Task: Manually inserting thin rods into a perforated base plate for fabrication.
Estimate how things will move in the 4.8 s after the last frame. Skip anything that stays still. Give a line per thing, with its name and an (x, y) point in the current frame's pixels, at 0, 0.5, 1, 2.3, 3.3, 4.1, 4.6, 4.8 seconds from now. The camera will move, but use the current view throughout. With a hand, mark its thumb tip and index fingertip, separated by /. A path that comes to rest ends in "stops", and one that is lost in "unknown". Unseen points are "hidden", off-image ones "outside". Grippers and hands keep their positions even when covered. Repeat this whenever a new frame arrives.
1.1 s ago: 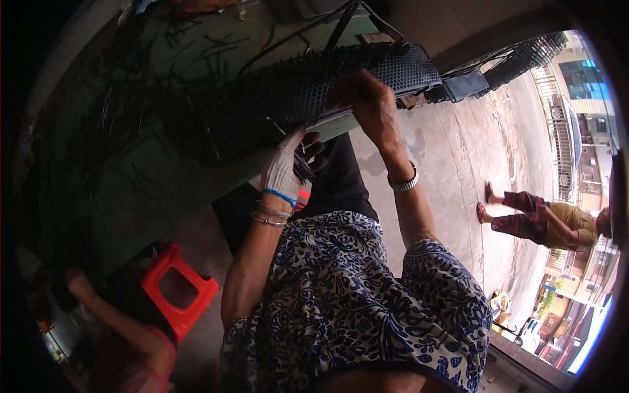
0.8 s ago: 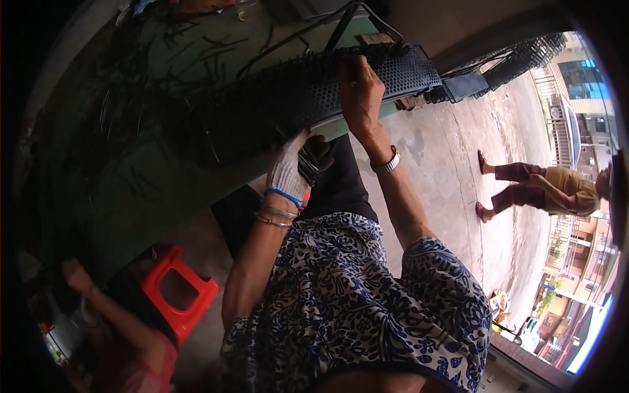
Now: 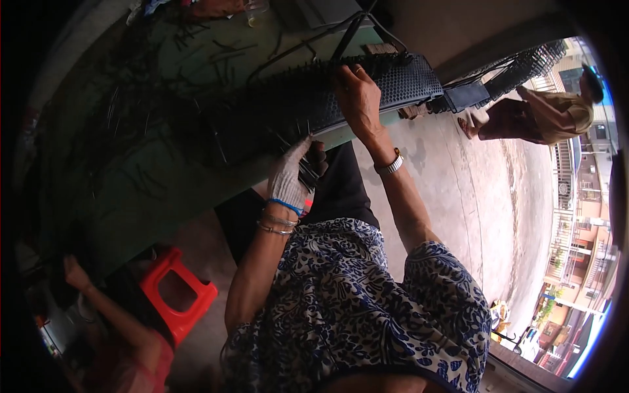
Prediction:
right hand: (337, 78)/(337, 73) (334, 80)/(333, 72) (329, 77)/(328, 69) (345, 108)/(339, 107) (321, 92)/(322, 80) (321, 121)/(317, 121) (332, 74)/(335, 73) (327, 78)/(330, 76)

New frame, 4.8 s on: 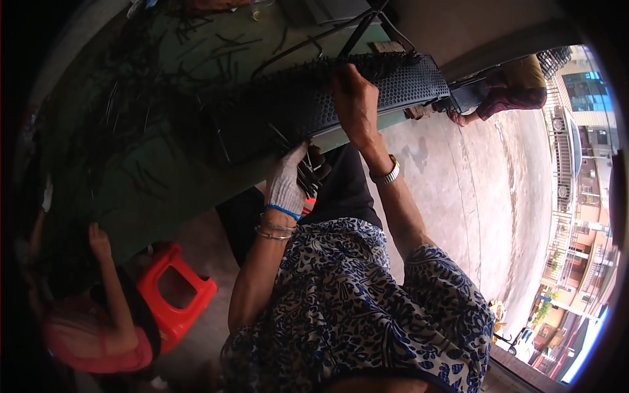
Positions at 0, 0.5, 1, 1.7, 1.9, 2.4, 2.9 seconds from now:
right hand: (335, 76)/(338, 74) (318, 77)/(321, 73) (326, 92)/(328, 85) (313, 129)/(310, 129) (314, 128)/(311, 127) (318, 123)/(319, 124) (314, 130)/(313, 128)

